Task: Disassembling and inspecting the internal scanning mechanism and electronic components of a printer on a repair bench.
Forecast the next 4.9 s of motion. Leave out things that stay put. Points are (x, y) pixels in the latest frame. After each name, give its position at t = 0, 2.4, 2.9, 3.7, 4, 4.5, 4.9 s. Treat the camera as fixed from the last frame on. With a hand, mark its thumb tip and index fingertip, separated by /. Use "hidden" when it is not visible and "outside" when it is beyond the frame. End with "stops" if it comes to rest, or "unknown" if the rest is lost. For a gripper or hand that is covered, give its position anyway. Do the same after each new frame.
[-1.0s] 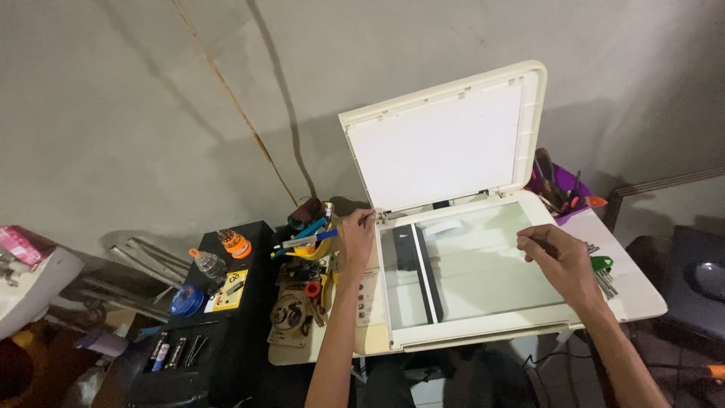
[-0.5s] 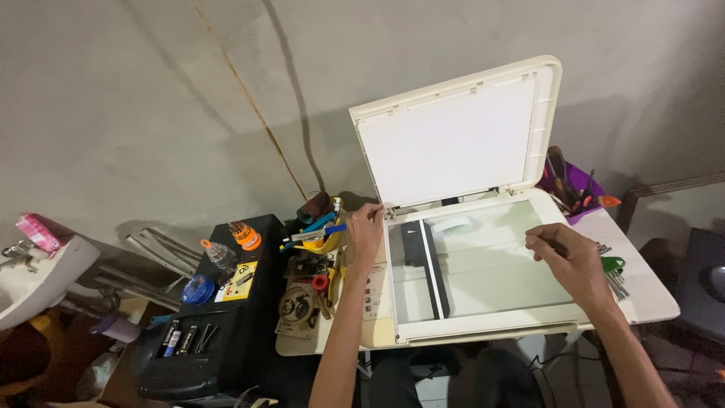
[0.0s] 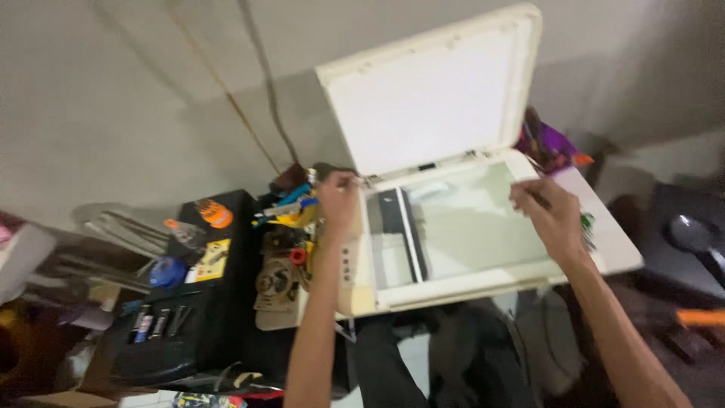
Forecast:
thin metal pin tool: hidden (354, 208) (353, 198) (354, 193) stops
left hand: (357, 182)/(355, 178) (349, 206)/(346, 200) (361, 194)/(359, 188) stops

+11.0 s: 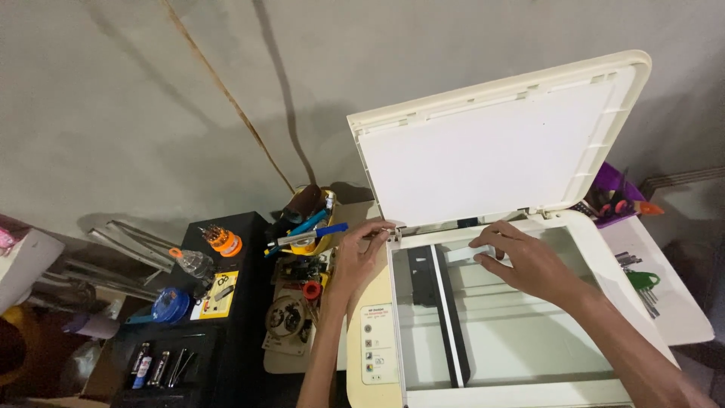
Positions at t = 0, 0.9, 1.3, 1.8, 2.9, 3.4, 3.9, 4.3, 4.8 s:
left hand: (386, 228)/(395, 224) (387, 229)/(386, 222) (388, 226)/(381, 229) (387, 227)/(382, 231) (395, 236)/(397, 228) (397, 241)/(391, 234) (400, 224)/(392, 228) (391, 229)/(392, 225) (387, 232)/(388, 221)
right hand: (482, 259)/(476, 249) (482, 256)/(476, 247) (544, 195)/(529, 206) (552, 213)/(540, 226) (546, 222)/(537, 229) stops

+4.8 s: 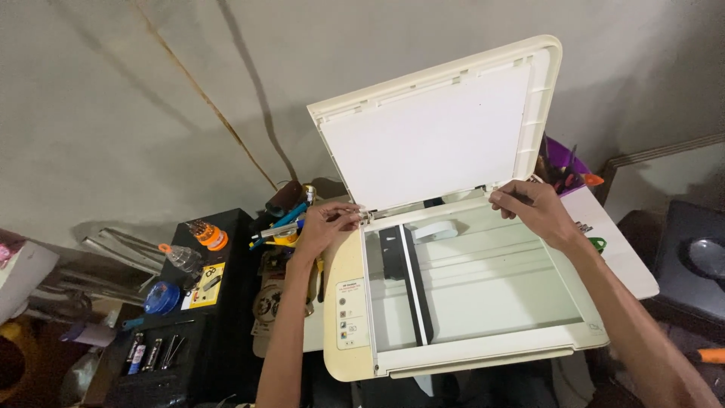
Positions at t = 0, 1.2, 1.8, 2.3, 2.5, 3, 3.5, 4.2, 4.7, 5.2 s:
left hand: (358, 214)/(359, 205) (359, 209)/(355, 215) (359, 215)/(359, 214) (362, 218)/(368, 210) (359, 218)/(367, 211) (369, 211)/(363, 214) (360, 208)/(360, 206) (359, 214)/(362, 207) (361, 210)/(351, 217) (359, 209)/(354, 222)

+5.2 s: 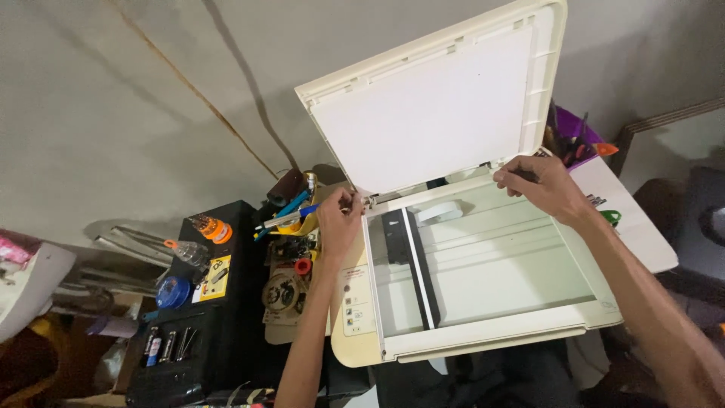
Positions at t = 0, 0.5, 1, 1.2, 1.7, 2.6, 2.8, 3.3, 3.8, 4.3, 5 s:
left hand: (359, 195)/(355, 209) (357, 200)/(361, 202) (367, 195)/(362, 203) (360, 189)/(357, 198) (358, 198)/(355, 192) (353, 199)/(355, 190) (354, 198)/(351, 199) (362, 199)/(359, 203) (363, 202)/(365, 199) (354, 204)/(361, 196) (362, 202)/(360, 202)

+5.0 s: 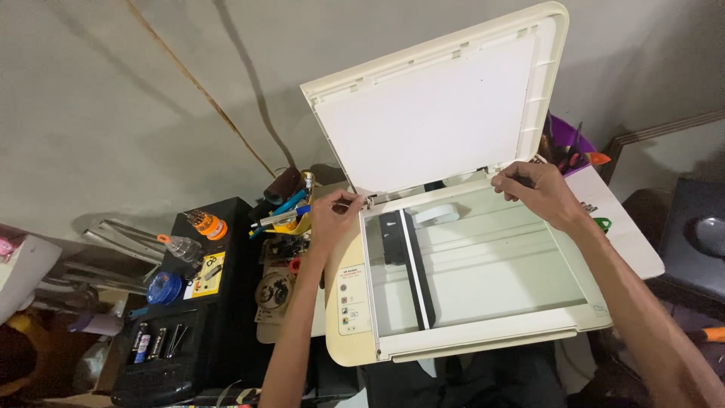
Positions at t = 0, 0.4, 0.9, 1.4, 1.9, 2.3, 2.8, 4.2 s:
left hand: (363, 200)/(360, 201) (354, 195)/(353, 191) (353, 194)/(351, 190) (357, 196)/(351, 197) (355, 199)/(354, 193) (360, 197)/(354, 196) (357, 196)/(354, 199) (350, 207)/(351, 202)
right hand: (496, 182)/(496, 187) (497, 179)/(496, 183) (499, 177)/(496, 182) (498, 179)/(497, 182) (498, 178)/(496, 184) (492, 183)/(492, 187) (393, 200)/(396, 190) (353, 202)/(345, 201)

